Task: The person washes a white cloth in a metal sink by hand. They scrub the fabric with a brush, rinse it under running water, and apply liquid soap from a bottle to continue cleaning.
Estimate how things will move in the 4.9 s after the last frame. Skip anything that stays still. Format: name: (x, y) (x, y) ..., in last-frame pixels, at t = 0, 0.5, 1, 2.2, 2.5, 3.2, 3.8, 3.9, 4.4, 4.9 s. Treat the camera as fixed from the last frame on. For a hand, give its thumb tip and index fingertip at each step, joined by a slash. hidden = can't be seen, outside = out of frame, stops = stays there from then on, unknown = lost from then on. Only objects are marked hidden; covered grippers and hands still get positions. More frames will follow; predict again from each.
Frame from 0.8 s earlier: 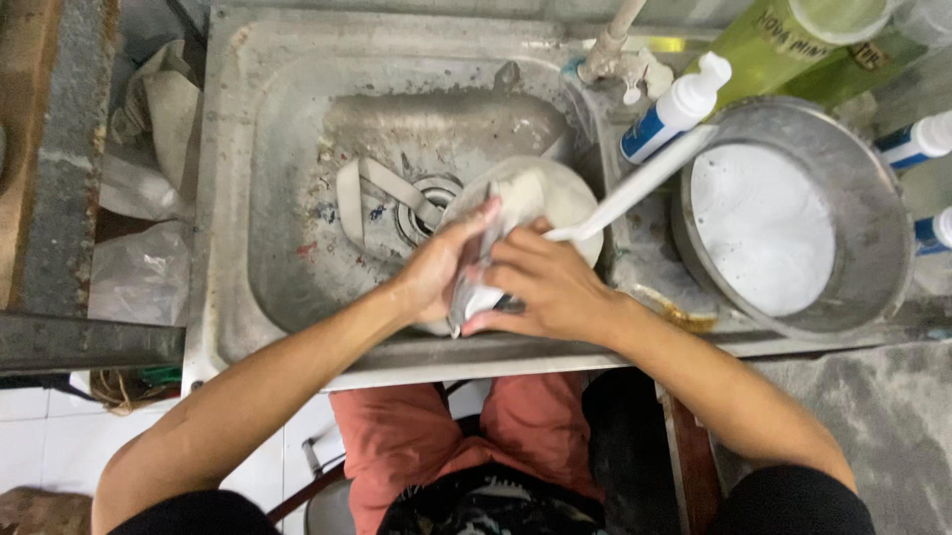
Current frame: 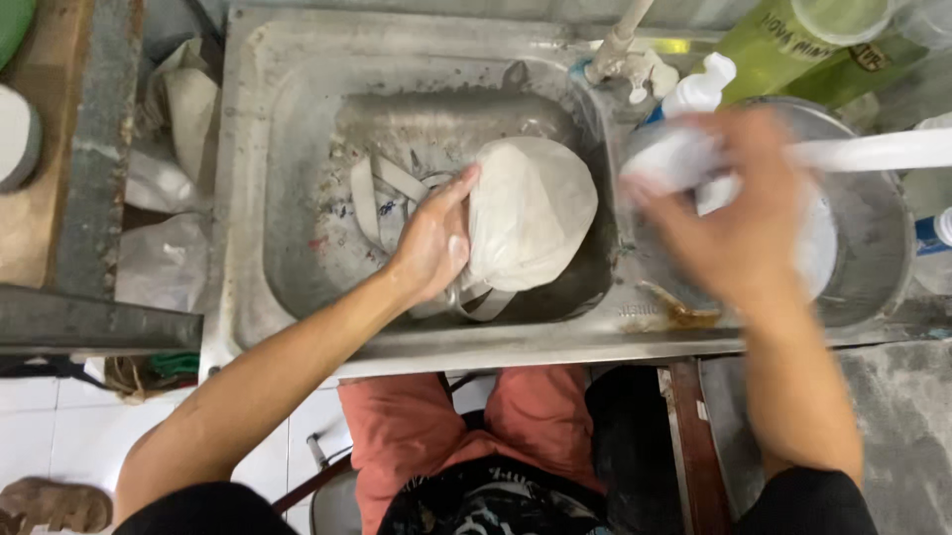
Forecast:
white cloth bag with straps: (524, 220) (520, 235) (509, 247) (489, 234) (497, 223) (503, 217) (499, 229) (503, 271) (502, 222) (516, 239)
white long-handled scrub brush: (796, 155) (843, 228) (871, 221) (567, 205) (561, 216) (580, 200) (567, 216) (606, 164) (595, 192) (888, 195)
left hand: (474, 191)/(485, 179) (487, 198)/(503, 193) (499, 203)/(476, 201) (494, 200)/(515, 232) (497, 192)/(517, 226) (494, 202)/(512, 218) (496, 202)/(511, 229) (493, 203)/(509, 224) (500, 203)/(503, 235) (454, 167)/(506, 188)
right hand: (618, 200)/(678, 151) (713, 232)/(730, 216) (730, 216)/(762, 193) (477, 287)/(485, 259) (478, 303)/(477, 271) (488, 296)/(492, 254) (473, 308)/(480, 276) (492, 275)/(500, 237) (483, 306)/(483, 260) (737, 204)/(767, 199)

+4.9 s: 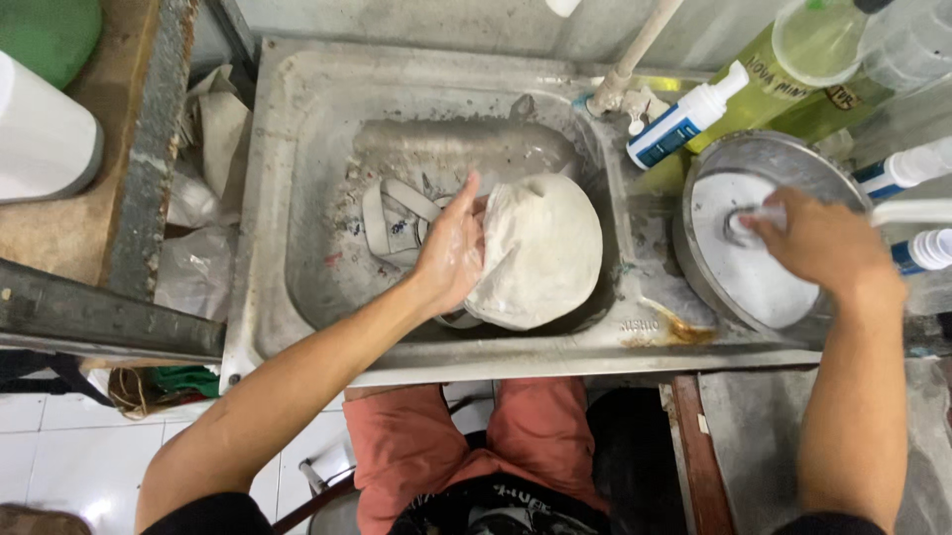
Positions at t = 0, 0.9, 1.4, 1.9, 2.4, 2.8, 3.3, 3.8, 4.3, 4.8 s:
white cloth bag with straps: (533, 250) (522, 248) (522, 244) (511, 229) (499, 248) (515, 244) (507, 252) (505, 257) (502, 261) (505, 221)
white long-handled scrub brush: (870, 217) (715, 155) (680, 127) (670, 111) (636, 147) (668, 135) (639, 153) (628, 153) (632, 164) (616, 205)
left hand: (478, 181)/(524, 203) (486, 186)/(510, 182) (499, 198)/(513, 178) (499, 194)/(508, 185) (489, 183)/(500, 184) (505, 218)/(507, 225) (501, 223)/(520, 215) (501, 224)/(513, 232) (508, 228)/(510, 239) (501, 219)/(508, 226)
right hand: (735, 223)/(762, 220) (594, 191)/(600, 139) (564, 154)/(569, 116) (541, 143)/(548, 103) (503, 212)/(503, 173) (538, 186)/(543, 141) (516, 208)/(520, 173) (517, 215)/(518, 182) (518, 222)/(517, 187) (508, 260)/(504, 231)

